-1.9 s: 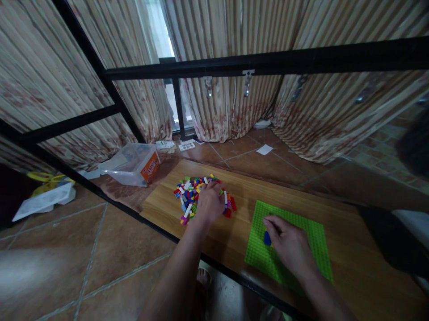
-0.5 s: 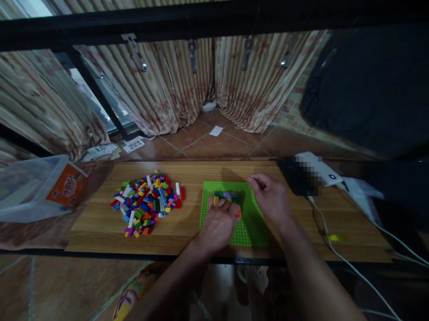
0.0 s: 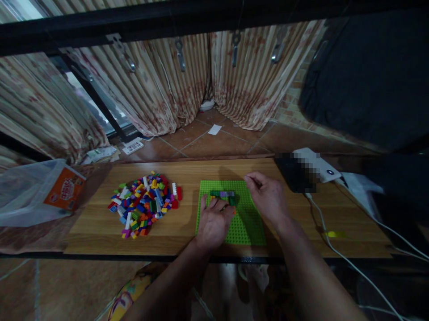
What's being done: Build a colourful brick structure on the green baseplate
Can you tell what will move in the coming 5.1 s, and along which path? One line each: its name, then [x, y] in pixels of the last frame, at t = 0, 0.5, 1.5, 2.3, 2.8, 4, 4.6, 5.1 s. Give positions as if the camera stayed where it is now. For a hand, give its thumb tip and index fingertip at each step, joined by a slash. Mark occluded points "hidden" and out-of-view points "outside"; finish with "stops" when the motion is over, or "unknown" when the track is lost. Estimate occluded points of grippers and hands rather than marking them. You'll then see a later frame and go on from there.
left hand: [233, 214]/[235, 214] [233, 215]/[236, 215] [233, 216]/[236, 217] [225, 214]/[230, 211] [226, 214]/[229, 207] [221, 218]/[220, 209] [220, 220]/[218, 213] [172, 194]/[176, 187]
right hand: [247, 178]/[243, 181] [244, 182]/[240, 185] [239, 189]/[238, 194] [240, 207]/[240, 212] [233, 206]/[240, 214] [232, 212]/[241, 221] [235, 215]/[241, 224] [215, 211]/[219, 217]

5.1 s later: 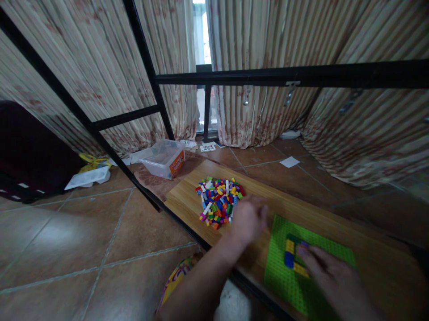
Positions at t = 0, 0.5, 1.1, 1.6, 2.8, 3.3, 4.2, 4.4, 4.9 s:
light blue-grey brick: hidden hidden hidden hidden [311, 260] [322, 276] [316, 271] [314, 273] [319, 273]
left hand: [261, 208]/[264, 203] [205, 200]/[206, 194] [205, 194]/[207, 193] [199, 204]/[205, 198] [313, 263]/[310, 263] [306, 266]/[316, 265] [311, 271]/[322, 272] [309, 271]/[317, 276] [310, 274]/[323, 267]
right hand: [300, 253]/[299, 262] [247, 229]/[249, 231] [254, 233]/[251, 237] [259, 239]/[256, 244] [314, 265]/[306, 258] [328, 283]/[320, 278] [321, 280]/[313, 275] [321, 279]/[312, 273] [324, 284]/[317, 271]

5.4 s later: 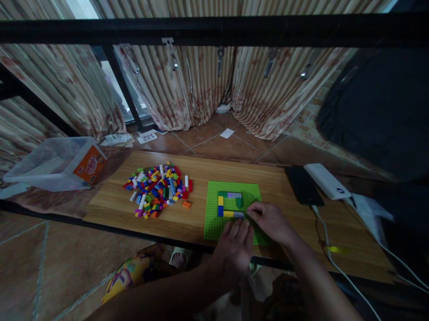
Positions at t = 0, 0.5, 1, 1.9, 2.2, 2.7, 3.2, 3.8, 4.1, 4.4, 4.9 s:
black smartphone: [304, 185] [304, 185] [304, 185] [304, 185] [304, 185] [304, 185] [304, 185] [304, 185] [302, 183] [304, 201] [306, 201]
white charging cable with yellow tie: [328, 249] [328, 249] [328, 249] [328, 249] [328, 249] [328, 249] [328, 249] [326, 248] [326, 248] [322, 270] [320, 272]
left hand: [254, 248]/[253, 228] [255, 250]/[243, 220] [257, 251]/[244, 220] [250, 241]/[244, 221] [240, 225]/[241, 217] [230, 210]/[235, 210] [231, 211]/[234, 211] stops
right hand: [249, 211]/[247, 216] [245, 213]/[243, 218] [245, 213]/[242, 217] [246, 212]/[241, 216] [245, 210]/[240, 214] [242, 207]/[238, 210] [243, 207]/[238, 211] [300, 196]/[301, 198] [317, 212]/[316, 216] [316, 232]/[317, 237] [315, 217]/[312, 214]

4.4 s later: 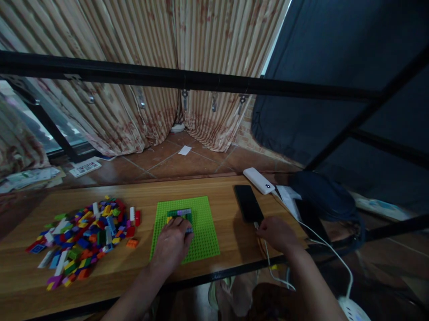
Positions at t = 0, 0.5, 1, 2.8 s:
right hand: [260, 229]/[261, 233] [255, 216]/[254, 214] [252, 205]/[264, 198] [256, 206]/[256, 205]

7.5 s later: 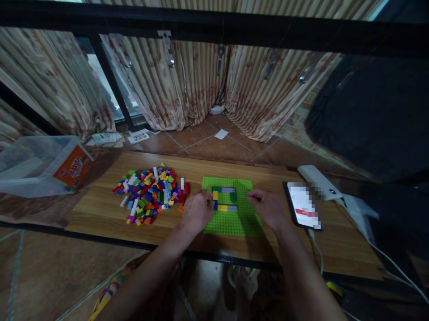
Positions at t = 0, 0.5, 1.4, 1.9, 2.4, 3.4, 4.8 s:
left hand: [211, 202]/[214, 200] [213, 205]/[213, 202] [219, 208]/[224, 209] [220, 209]/[223, 214] [224, 214]/[225, 215] [215, 206]/[213, 198] [228, 216]/[225, 196]
right hand: [250, 198]/[246, 197] [236, 208]/[235, 209] [229, 208]/[232, 208] [230, 209]/[231, 208] [230, 209]/[231, 211] [230, 200]/[235, 194] [232, 202]/[232, 193]

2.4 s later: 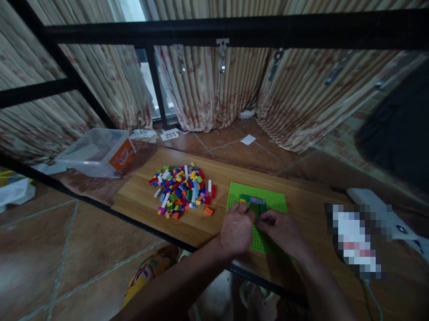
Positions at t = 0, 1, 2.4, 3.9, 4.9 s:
left hand: [252, 224]/[252, 225] [242, 213]/[240, 205] [256, 227]/[254, 205] [256, 227]/[254, 202] [270, 245]/[259, 217]
right hand: [258, 221]/[258, 222] [259, 210]/[263, 205] [260, 213]/[261, 204] [261, 214]/[261, 203] [265, 216]/[263, 205]

